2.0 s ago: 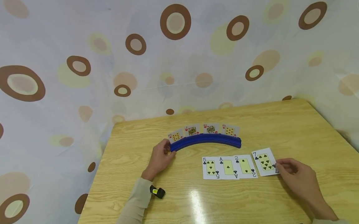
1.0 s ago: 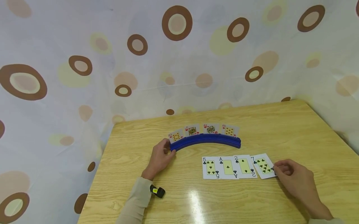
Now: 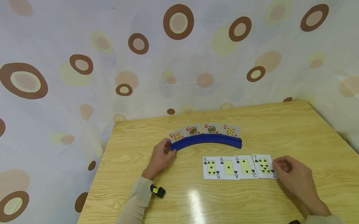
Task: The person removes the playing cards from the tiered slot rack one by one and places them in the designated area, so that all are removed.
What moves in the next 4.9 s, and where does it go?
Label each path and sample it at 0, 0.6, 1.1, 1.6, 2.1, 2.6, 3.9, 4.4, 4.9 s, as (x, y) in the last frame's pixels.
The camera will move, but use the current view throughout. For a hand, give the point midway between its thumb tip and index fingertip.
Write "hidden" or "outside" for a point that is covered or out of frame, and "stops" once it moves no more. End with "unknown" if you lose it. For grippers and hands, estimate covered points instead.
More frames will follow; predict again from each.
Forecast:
eight of diamonds card: (231, 131) (231, 131) (231, 131) (232, 132) (222, 160) (216, 181) (213, 191) stops
right hand: (274, 160) (256, 143) (240, 128) (239, 129) (231, 149) (224, 168) (218, 175) (223, 162) (228, 143)

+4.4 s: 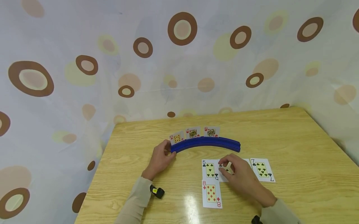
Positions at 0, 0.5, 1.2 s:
right hand: (222, 165) (227, 146) (221, 131)

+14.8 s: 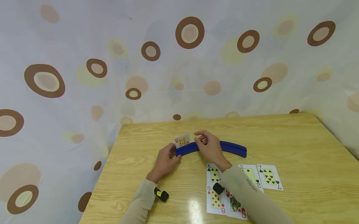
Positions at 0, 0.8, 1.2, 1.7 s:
right hand: (198, 136) (195, 138) (194, 139) (192, 141)

